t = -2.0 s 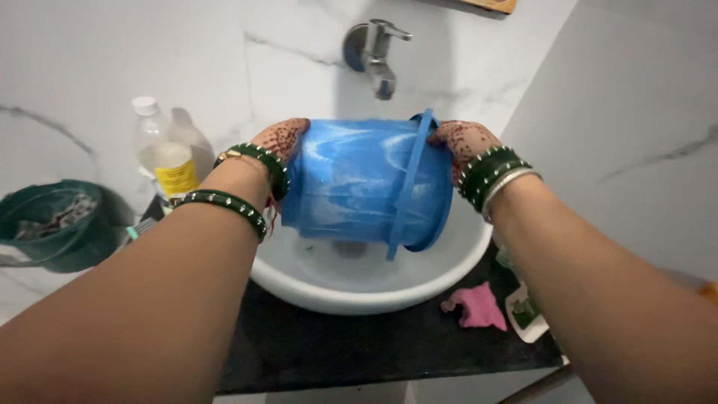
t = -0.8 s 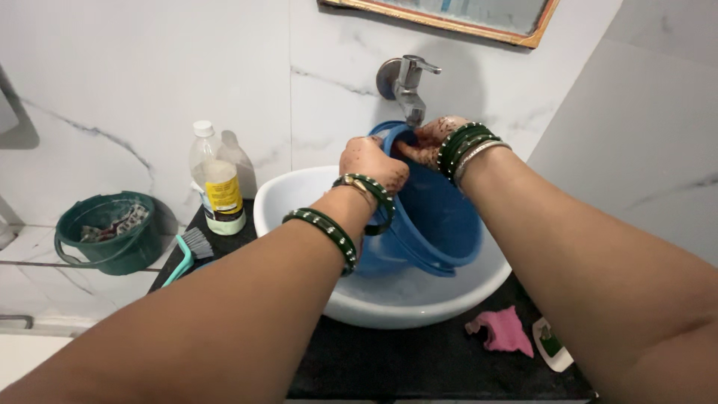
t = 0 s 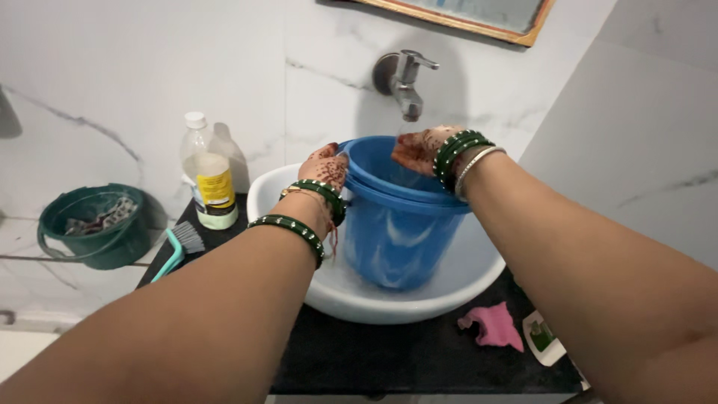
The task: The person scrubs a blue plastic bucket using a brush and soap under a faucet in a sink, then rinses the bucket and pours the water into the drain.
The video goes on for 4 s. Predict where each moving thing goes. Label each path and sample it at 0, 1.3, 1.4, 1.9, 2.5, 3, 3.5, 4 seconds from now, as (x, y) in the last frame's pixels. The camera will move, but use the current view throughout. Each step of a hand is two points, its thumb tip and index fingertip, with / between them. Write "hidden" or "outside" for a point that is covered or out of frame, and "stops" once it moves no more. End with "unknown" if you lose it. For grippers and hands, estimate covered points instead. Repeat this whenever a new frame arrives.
blue plastic bucket: (404, 210) (390, 213) (390, 213) (407, 208) (416, 198) (408, 206) (389, 205) (379, 204)
teal scrub brush: (171, 261) (171, 261) (163, 303) (183, 284) (459, 195) (547, 235) (503, 205) (495, 204)
left hand: (343, 153)/(338, 142) (183, 305)/(150, 300) (176, 328)/(156, 329) (213, 297)/(184, 297) (438, 249)/(432, 205) (444, 256)/(449, 238) (442, 167)/(425, 174) (415, 144)/(401, 160)
right hand: (405, 138)/(402, 139) (381, 207)/(386, 204) (375, 233)/(383, 223) (433, 258)/(421, 248) (450, 191)/(451, 195) (537, 211)/(532, 205) (491, 194)/(473, 179) (477, 192)/(455, 180)

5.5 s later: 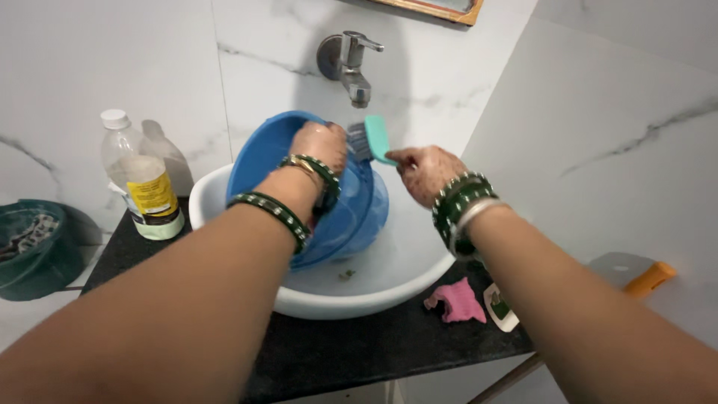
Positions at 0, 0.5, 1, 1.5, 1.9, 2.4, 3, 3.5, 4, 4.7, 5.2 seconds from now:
blue plastic bucket: (312, 191) (315, 192) (316, 197) (309, 193) (316, 195) (327, 203) (318, 198) (314, 185) (343, 206) (345, 210) (355, 210)
teal scrub brush: (415, 180) (417, 178) (428, 183) (422, 194) (418, 178) (423, 180) (419, 181) (424, 206) (407, 174) (396, 179) (423, 159)
left hand: (336, 142)/(332, 138) (342, 144)/(339, 138) (346, 154)/(344, 142) (347, 125)/(340, 146) (368, 150)/(361, 167) (373, 165)/(356, 159) (358, 158)/(348, 144) (349, 145)/(334, 139) (309, 142)/(306, 145) (311, 137)/(316, 121) (317, 124)/(316, 123)
right hand: (403, 163)/(390, 155) (402, 160)/(389, 151) (416, 168)/(403, 162) (411, 184)/(398, 173) (404, 167)/(392, 155) (404, 170)/(393, 155) (403, 173)/(390, 159) (408, 198)/(396, 183) (390, 170)/(377, 154) (387, 175)/(373, 163) (412, 166)/(399, 147)

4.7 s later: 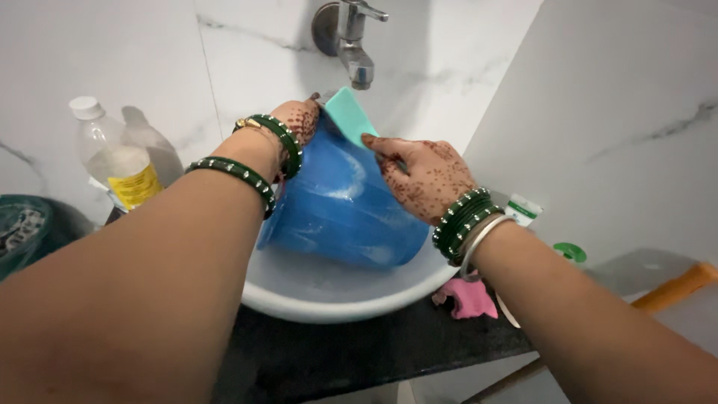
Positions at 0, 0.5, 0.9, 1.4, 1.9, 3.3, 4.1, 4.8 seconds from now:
blue plastic bucket: (346, 196) (355, 198) (360, 203) (366, 203) (369, 207) (366, 205) (361, 203) (349, 205)
teal scrub brush: (398, 166) (429, 143) (406, 132) (403, 124) (397, 126) (414, 122) (410, 129) (407, 137)
left hand: (309, 118)/(314, 101) (313, 104)/(313, 103) (311, 117)/(321, 106) (309, 118)/(322, 105) (314, 126)/(329, 114) (312, 122)/(325, 90) (314, 133)/(338, 113) (284, 154)/(308, 140)
right hand: (388, 161)/(373, 148) (416, 151)/(403, 130) (387, 129)/(390, 128) (382, 121)/(396, 135) (368, 127)/(391, 141) (381, 117)/(413, 129) (375, 126)/(408, 139) (380, 122)/(407, 157)

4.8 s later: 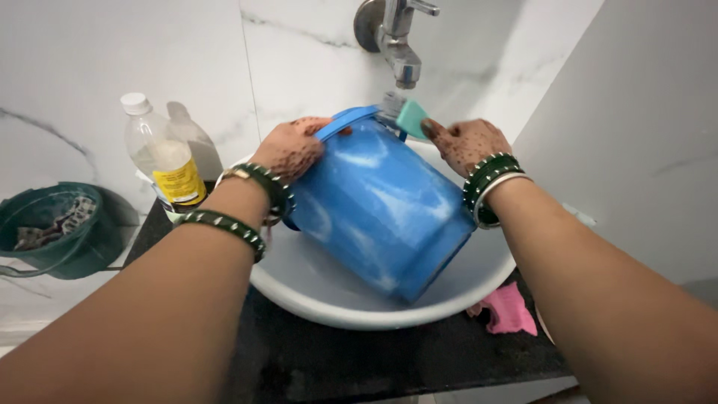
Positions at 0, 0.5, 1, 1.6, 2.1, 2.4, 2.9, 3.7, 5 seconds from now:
blue plastic bucket: (379, 205) (380, 209) (388, 209) (392, 207) (393, 209) (389, 207) (386, 205) stops
teal scrub brush: (443, 137) (428, 134) (416, 135) (433, 140) (448, 145) (437, 140) (446, 131) (455, 117) (428, 141)
left hand: (316, 153)/(340, 138) (316, 134)/(313, 131) (305, 134)/(308, 125) (329, 113)/(324, 121) (321, 117)/(319, 126) (317, 120)/(315, 129) (309, 117)/(313, 130) (310, 118)/(308, 128) (303, 164)/(296, 157)
right hand: (416, 120)/(441, 157) (398, 121)/(422, 148) (375, 127)/(404, 146) (398, 127)/(425, 148) (397, 124)/(427, 148) (386, 129)/(419, 149) (385, 123)/(423, 140) (386, 127)/(423, 130) (386, 132)/(409, 150)

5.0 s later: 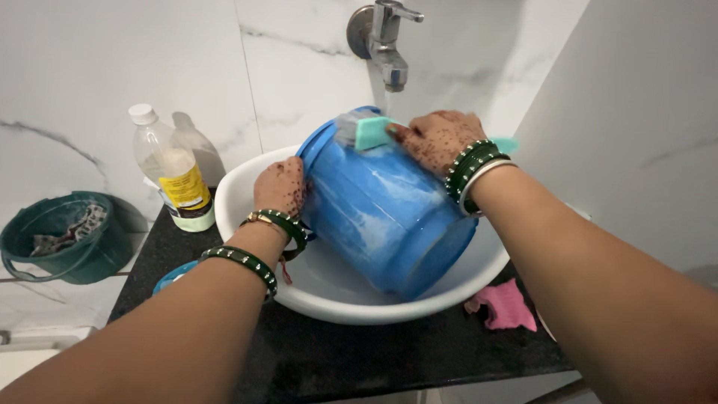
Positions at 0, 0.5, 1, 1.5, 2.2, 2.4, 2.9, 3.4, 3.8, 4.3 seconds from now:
blue plastic bucket: (385, 204) (388, 201) (386, 205) (386, 202) (400, 199) (394, 199) (400, 196) (413, 201) (403, 209) (387, 213)
teal scrub brush: (426, 137) (435, 128) (419, 131) (413, 133) (453, 136) (448, 147) (471, 123) (467, 112) (432, 115) (418, 123)
left hand: (305, 166)/(298, 158) (300, 127)/(302, 145) (293, 129)/(297, 162) (284, 152)/(282, 159) (308, 154)/(301, 173) (314, 137)/(316, 139) (338, 138)/(338, 120) (337, 164)/(341, 130) (323, 171)/(331, 138) (315, 124)/(314, 129)
right hand: (383, 129)/(408, 147) (383, 123)/(415, 137) (374, 128)/(405, 136) (369, 127)/(402, 141) (394, 124)/(428, 143) (391, 144)/(426, 157) (430, 117)/(445, 128) (420, 115)/(436, 115) (392, 121)/(407, 113) (381, 127)/(395, 125)

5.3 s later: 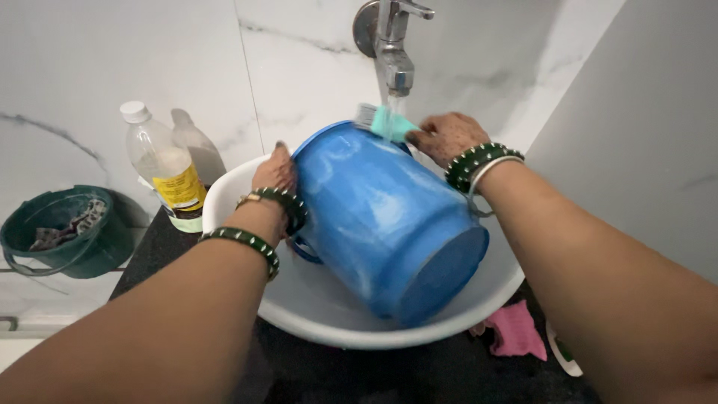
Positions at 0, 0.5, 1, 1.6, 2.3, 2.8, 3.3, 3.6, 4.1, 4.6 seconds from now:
blue plastic bucket: (384, 222) (391, 230) (396, 226) (394, 217) (387, 212) (403, 218) (403, 216) (405, 214) (403, 213) (400, 208)
teal scrub brush: (435, 140) (413, 133) (435, 133) (446, 123) (459, 132) (474, 123) (471, 130) (501, 142) (475, 142) (473, 137)
left hand: (293, 168)/(287, 166) (309, 136)/(298, 141) (283, 144)/(298, 184) (283, 150)/(293, 185) (283, 144)/(282, 164) (336, 122)/(322, 140) (363, 140)/(332, 138) (363, 139)/(329, 136) (361, 140)/(329, 135) (357, 138)/(331, 136)
right hand: (405, 136)/(419, 138) (378, 137)/(395, 131) (401, 132)/(417, 131) (405, 125)/(423, 121) (410, 131)/(429, 126) (420, 129)/(439, 125) (427, 129)/(434, 127) (449, 137)/(456, 142) (433, 136)/(437, 141) (430, 138)/(439, 131)

